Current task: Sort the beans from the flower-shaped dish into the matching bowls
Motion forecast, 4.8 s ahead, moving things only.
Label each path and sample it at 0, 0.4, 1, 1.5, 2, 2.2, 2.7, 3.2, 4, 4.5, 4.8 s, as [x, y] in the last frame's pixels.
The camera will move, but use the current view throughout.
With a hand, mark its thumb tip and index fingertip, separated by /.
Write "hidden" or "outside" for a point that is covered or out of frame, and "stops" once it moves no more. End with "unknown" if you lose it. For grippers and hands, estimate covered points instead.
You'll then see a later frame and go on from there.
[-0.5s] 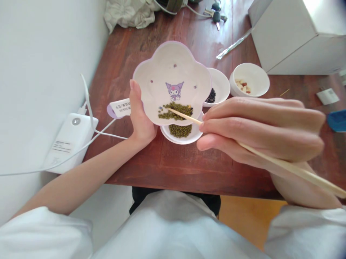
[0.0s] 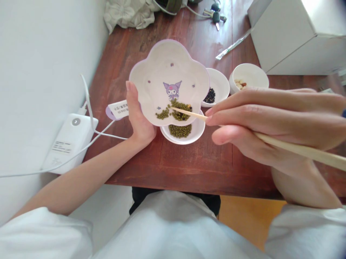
flower-shaped cartoon dish: [169, 82] [168, 81] [166, 77] [166, 77] [166, 75] [165, 74] [166, 73] [167, 72] [174, 84] [177, 88] [178, 89]
pair of wooden chopsticks: [258, 135] [261, 131] [259, 105] [264, 115] [257, 130] [259, 119] [260, 109] [261, 108] [243, 109] [235, 119] [230, 119]
small pile of mixed beans, mostly green: [178, 111] [174, 111] [176, 104] [176, 102] [171, 105] [172, 103] [171, 105] [170, 107] [169, 111] [170, 113] [173, 113]
right hand: [203, 135]/[215, 137] [220, 128]/[221, 132] [230, 92]/[219, 108] [243, 120]/[227, 119] [227, 132]/[217, 128] [240, 122]/[221, 123] [233, 105]/[233, 111] [225, 104]/[223, 110] [259, 99]/[229, 106] [255, 112]/[226, 121] [235, 117]/[218, 120]

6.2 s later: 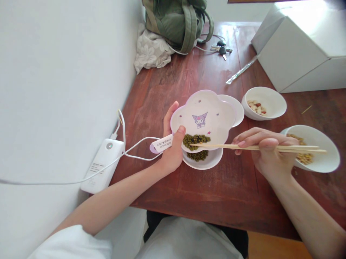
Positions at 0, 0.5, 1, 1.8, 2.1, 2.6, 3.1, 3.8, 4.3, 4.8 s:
pair of wooden chopsticks: [258, 147] [259, 146] [258, 147] [255, 148] [256, 149] [255, 150] [247, 153] [255, 153] [252, 154] [253, 153]
left hand: [183, 127]/[175, 104] [182, 126]/[176, 105] [181, 126]/[178, 108] [182, 125]/[180, 107] [183, 125]/[180, 107] [180, 125]/[180, 107] [180, 125]/[181, 106] [181, 126]/[181, 107] [180, 126]/[183, 107] [181, 125]/[180, 106]
right hand: [264, 142]/[240, 148] [272, 138]/[244, 147] [272, 140]/[244, 148] [266, 139]/[240, 148] [272, 138]/[243, 149] [271, 148]/[242, 148] [252, 157]/[231, 152] [272, 150]/[240, 153] [255, 152]/[235, 151] [256, 147]/[235, 150]

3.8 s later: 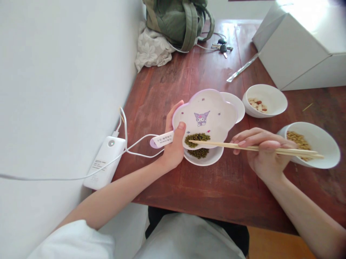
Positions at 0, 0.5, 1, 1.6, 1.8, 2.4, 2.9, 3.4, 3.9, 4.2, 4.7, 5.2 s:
pair of wooden chopsticks: [256, 149] [252, 150] [253, 149] [252, 146] [252, 146] [255, 145] [256, 147] [257, 148] [250, 147] [249, 146] [257, 147] [257, 147]
right hand: [272, 145]/[240, 149] [256, 147]/[236, 147] [257, 142]/[236, 146] [261, 138]/[237, 146] [263, 138]/[238, 146] [270, 134]/[241, 143] [266, 140]/[240, 144] [269, 137]/[241, 144] [257, 142]/[235, 145] [259, 137]/[234, 145] [273, 136]/[242, 144] [267, 136]/[241, 143]

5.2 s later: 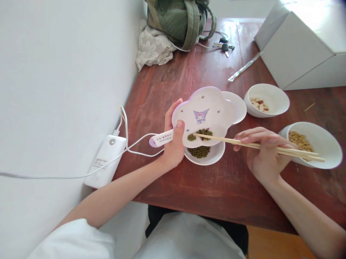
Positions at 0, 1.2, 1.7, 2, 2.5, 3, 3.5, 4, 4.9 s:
pair of wooden chopsticks: [259, 147] [256, 144] [249, 144] [251, 144] [251, 145] [249, 144] [249, 145] stops
small pile of mixed beans, mostly green: [203, 134] [204, 135] [205, 135] [206, 135] [205, 135] [207, 137] [209, 137] [208, 139] [209, 140]
left hand: [181, 121]/[181, 103] [183, 120]/[186, 106] [183, 119]/[182, 102] [180, 120]/[184, 103] [182, 120]/[183, 103] [183, 120]/[191, 113] [181, 120]/[189, 109] [183, 122]/[186, 103] [185, 121]/[186, 103]
right hand: [270, 136]/[243, 143] [269, 131]/[243, 142] [258, 134]/[236, 143] [270, 130]/[243, 144] [259, 138]/[239, 143] [259, 134]/[236, 142] [260, 135]/[238, 142] [261, 133]/[239, 143] [266, 134]/[241, 147]

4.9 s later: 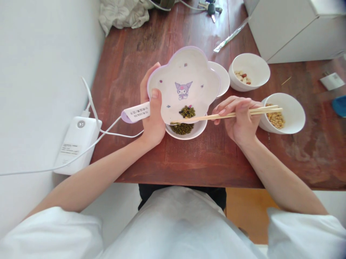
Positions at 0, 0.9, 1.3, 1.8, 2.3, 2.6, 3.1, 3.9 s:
pair of wooden chopsticks: [227, 116] [232, 118] [251, 106] [246, 113] [240, 116] [234, 116] [229, 115] [231, 117]
left hand: [160, 90]/[159, 67] [159, 89]/[159, 66] [154, 88]/[164, 76] [153, 90]/[167, 87] [156, 89]/[159, 71] [154, 91]/[159, 70] [155, 89]/[160, 69] [156, 89]/[169, 86]
right hand: [244, 100]/[221, 117] [257, 97]/[226, 124] [305, 75]/[250, 112] [272, 94]/[234, 117] [267, 100]/[228, 116] [258, 102]/[225, 115] [247, 99]/[222, 117] [256, 100]/[223, 117]

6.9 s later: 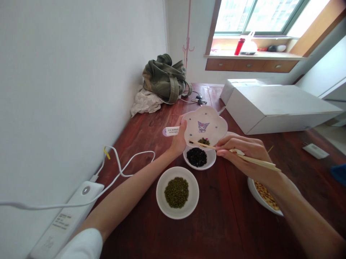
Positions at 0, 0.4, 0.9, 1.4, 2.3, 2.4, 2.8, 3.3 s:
pair of wooden chopsticks: [235, 154] [238, 156] [258, 153] [259, 151] [254, 154] [253, 154] [256, 155] [269, 153]
right hand: [217, 151]/[221, 156] [218, 151]/[222, 157] [230, 146]/[230, 153] [234, 143]/[231, 150] [229, 149]/[229, 155] [229, 149]/[229, 155] [228, 151]/[230, 156] [237, 147]/[238, 153]

